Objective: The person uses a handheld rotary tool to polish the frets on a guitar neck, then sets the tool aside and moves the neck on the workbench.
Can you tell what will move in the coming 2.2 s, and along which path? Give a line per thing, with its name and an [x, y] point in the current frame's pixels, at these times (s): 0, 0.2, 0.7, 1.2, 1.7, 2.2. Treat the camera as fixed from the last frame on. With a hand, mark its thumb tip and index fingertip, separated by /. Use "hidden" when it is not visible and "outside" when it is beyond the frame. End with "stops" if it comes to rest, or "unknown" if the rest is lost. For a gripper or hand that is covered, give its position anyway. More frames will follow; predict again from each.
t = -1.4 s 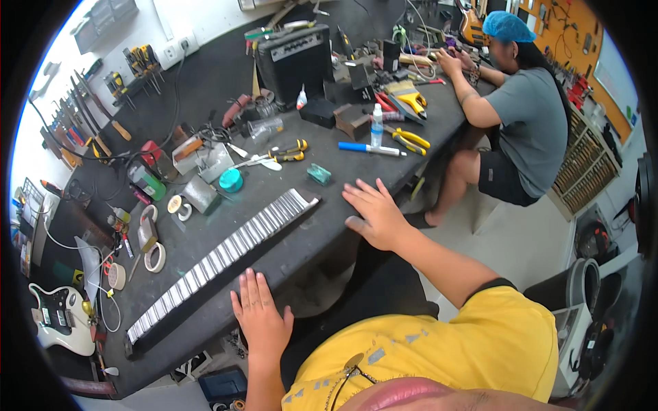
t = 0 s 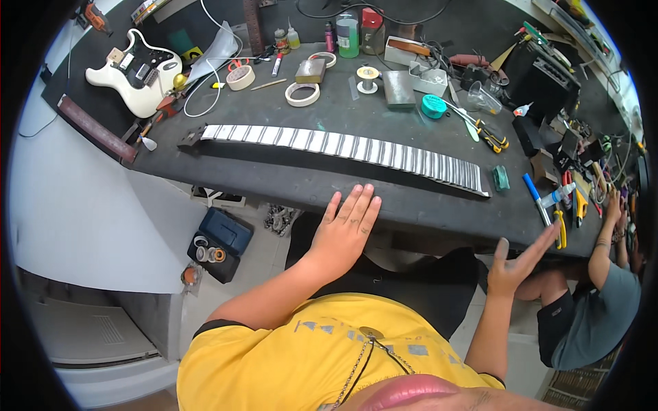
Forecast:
left hand: [371, 244]/[378, 198] [373, 244]/[378, 197] [366, 235]/[365, 180] [366, 226]/[352, 182] [360, 221]/[350, 180] [342, 227]/[329, 183]
right hand: [499, 234]/[540, 216] [497, 232]/[519, 207] [492, 235]/[519, 208] [487, 230]/[508, 209] [491, 226]/[528, 215] [505, 227]/[517, 215]

